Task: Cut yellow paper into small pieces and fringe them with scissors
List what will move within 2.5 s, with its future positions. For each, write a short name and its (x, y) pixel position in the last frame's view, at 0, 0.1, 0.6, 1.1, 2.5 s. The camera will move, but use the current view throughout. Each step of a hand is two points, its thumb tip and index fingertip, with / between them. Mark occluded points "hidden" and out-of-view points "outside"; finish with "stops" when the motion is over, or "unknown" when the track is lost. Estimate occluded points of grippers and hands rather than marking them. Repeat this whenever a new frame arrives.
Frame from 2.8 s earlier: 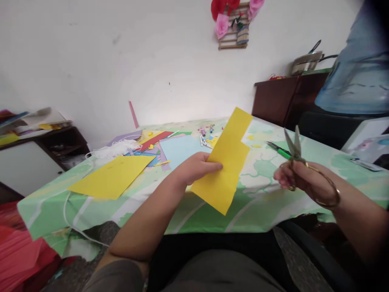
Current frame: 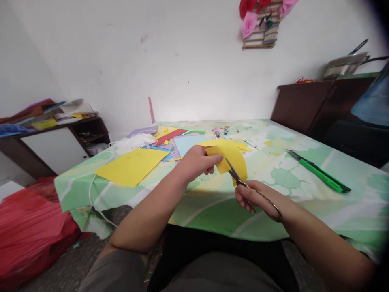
notched yellow paper piece: (227, 152) (227, 153) (223, 154) (219, 153) (232, 160)
gold-handled scissors: (245, 185) (244, 186) (238, 186) (230, 184) (238, 189)
left hand: (222, 159)/(216, 169) (222, 160)/(216, 169) (216, 160)/(212, 169) (210, 155)/(210, 163) (228, 166)/(221, 174)
right hand: (236, 186)/(241, 204) (236, 184)/(239, 203) (230, 184)/(232, 201) (220, 188)/(232, 199) (223, 188)/(235, 200)

